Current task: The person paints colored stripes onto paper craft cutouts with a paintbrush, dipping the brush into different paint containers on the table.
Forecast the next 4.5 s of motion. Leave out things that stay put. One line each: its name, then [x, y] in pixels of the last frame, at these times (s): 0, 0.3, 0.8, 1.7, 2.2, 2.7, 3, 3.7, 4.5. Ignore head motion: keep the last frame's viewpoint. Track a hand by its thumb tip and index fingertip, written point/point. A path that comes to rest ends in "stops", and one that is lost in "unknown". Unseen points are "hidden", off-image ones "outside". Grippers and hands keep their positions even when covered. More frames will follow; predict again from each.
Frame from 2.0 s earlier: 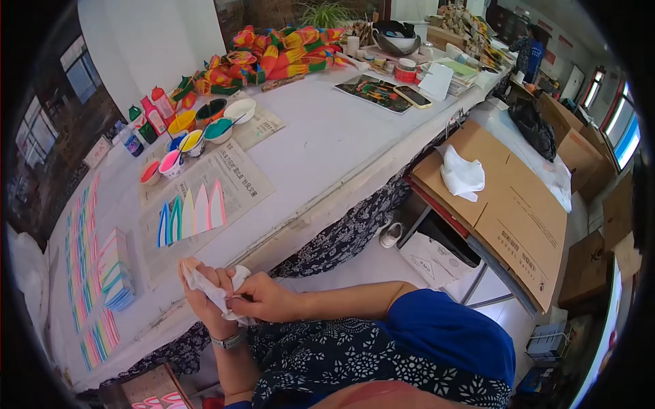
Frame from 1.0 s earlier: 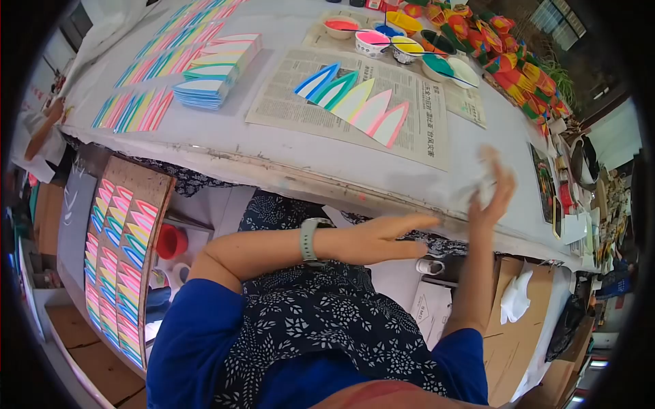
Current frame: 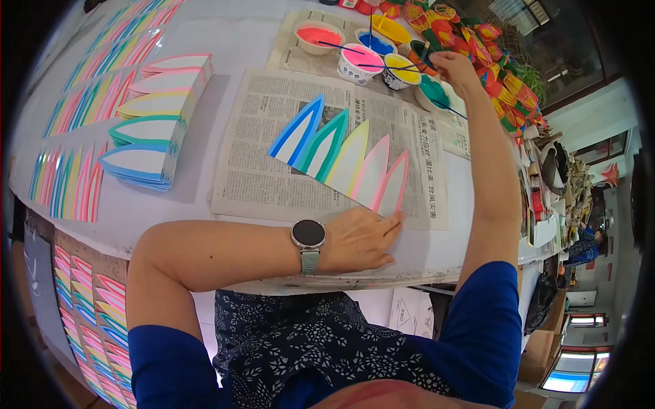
blue paintbrush with yellow tip: [418, 66] [427, 56] [432, 58] [387, 124] [360, 134] [357, 139] [356, 139] [360, 131] [372, 113]
left hand: [385, 258]/[396, 224] [386, 260]/[394, 223] [385, 251]/[387, 213] [374, 263]/[381, 217] [361, 253]/[367, 217] [360, 242]/[370, 216] [360, 242]/[371, 212] [360, 243]/[372, 211] [364, 250]/[372, 211]
right hand: [430, 57]/[429, 58] [421, 51]/[419, 57] [428, 53]/[427, 58] [402, 110]/[389, 108] [366, 138]/[357, 138] [360, 144]/[351, 145] [358, 144]/[350, 145] [362, 133]/[356, 137] [377, 113]/[367, 116]

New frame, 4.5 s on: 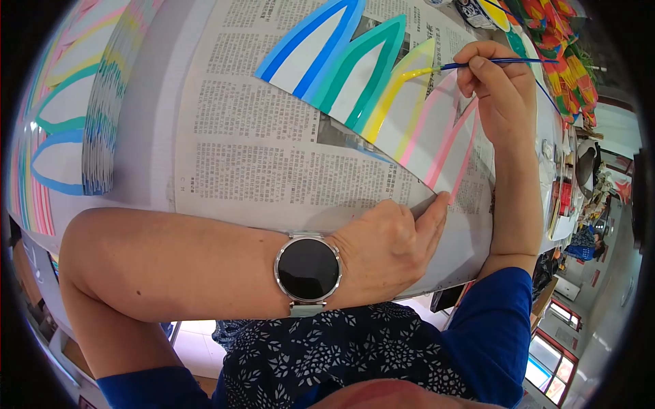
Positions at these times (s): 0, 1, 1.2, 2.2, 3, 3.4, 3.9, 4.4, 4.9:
blue paintbrush with yellow tip: [479, 63] [522, 59] [483, 111] [482, 112] [488, 95] [493, 81] [500, 67] [597, 81] [536, 16]
right hand: [473, 60]/[454, 58] [517, 56]/[497, 45] [483, 108]/[461, 98] [468, 123]/[454, 114] [474, 102]/[459, 93] [481, 87]/[468, 80] [483, 67]/[471, 61] [594, 80]/[580, 57] [527, 10]/[518, 7]

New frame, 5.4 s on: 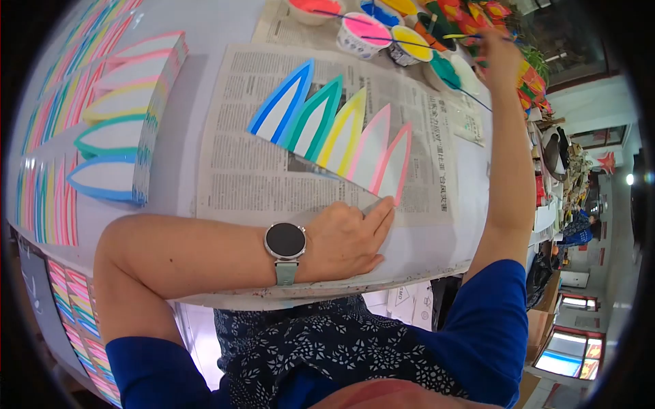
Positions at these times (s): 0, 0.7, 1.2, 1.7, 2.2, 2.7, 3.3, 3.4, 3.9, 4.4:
blue paintbrush with yellow tip: [481, 37] [392, 130] [389, 137] [397, 119] [400, 105] [405, 94] [404, 98] [406, 109] [405, 107] [412, 96]
left hand: [372, 258]/[385, 213] [369, 251]/[381, 210] [370, 249]/[380, 209] [371, 248]/[380, 211] [367, 242]/[380, 210] stops
right hand: [482, 33]/[477, 33] [386, 138]/[374, 135] [381, 147]/[369, 145] [387, 126]/[377, 124] [391, 109]/[380, 108] [394, 96]/[384, 95] [406, 97]/[393, 93] [399, 106]/[386, 101] [393, 104]/[381, 103] [401, 92]/[391, 90]

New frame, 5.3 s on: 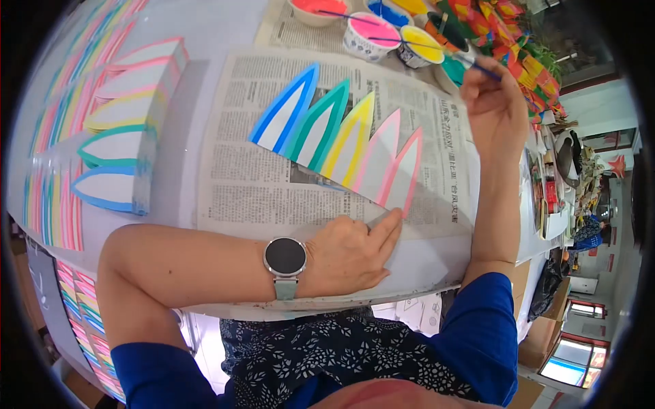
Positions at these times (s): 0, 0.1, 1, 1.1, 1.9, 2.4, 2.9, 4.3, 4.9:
blue paintbrush with yellow tip: [471, 61] [504, 55] [448, 59] [448, 59] [448, 59] [448, 59] [448, 59] [448, 59] hidden
blue paintbrush with pink tip: [404, 42] [404, 42] [404, 42] [404, 42] [408, 43] [400, 27] [413, 14] [433, 145] [421, 159]
right hand: [499, 69]/[477, 55] [514, 57]/[499, 45] [516, 100]/[510, 113] [512, 100]/[509, 110] [437, 48]/[442, 29] [414, 28]/[413, 19] [404, 8]/[405, 15] [420, 145]/[413, 146] [407, 161]/[396, 160]

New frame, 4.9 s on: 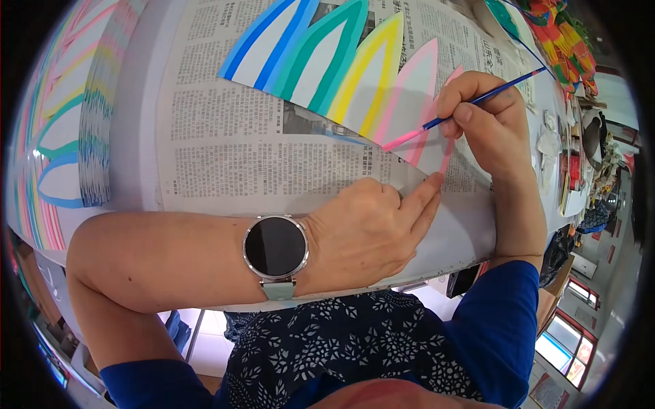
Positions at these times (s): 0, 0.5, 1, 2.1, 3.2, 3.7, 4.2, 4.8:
blue paintbrush with pink tip: [464, 108] [463, 102] [463, 93] [477, 59] [479, 94] [477, 116] [479, 109] [481, 100]
right hand: [455, 111]/[439, 107] [452, 104]/[436, 101] [456, 93]/[437, 94] [475, 57]/[457, 53] [493, 89]/[467, 87] [468, 120]/[454, 124] [467, 118]/[451, 116] [470, 110]/[454, 107]

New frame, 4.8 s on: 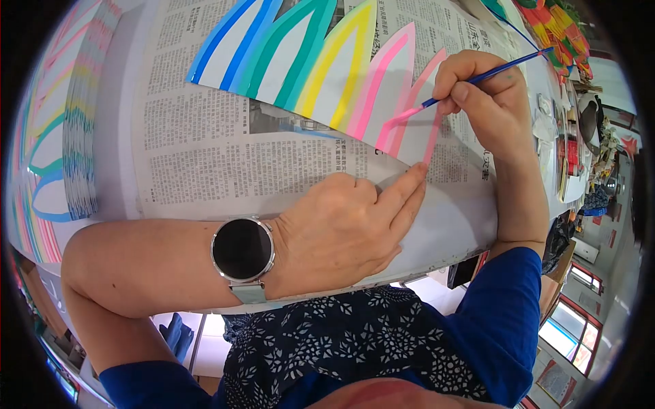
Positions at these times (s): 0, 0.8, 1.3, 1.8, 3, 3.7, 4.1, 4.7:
blue paintbrush with pink tip: [468, 84] [479, 58] [481, 46] [495, 40] [491, 56] [506, 47] [485, 42] [484, 43]
right hand: [452, 91]/[434, 90] [462, 60]/[446, 58] [466, 45]/[449, 42] [478, 34]/[461, 27] [471, 43]/[453, 40] [499, 32]/[473, 12] [452, 38]/[459, 33] [453, 38]/[465, 40]

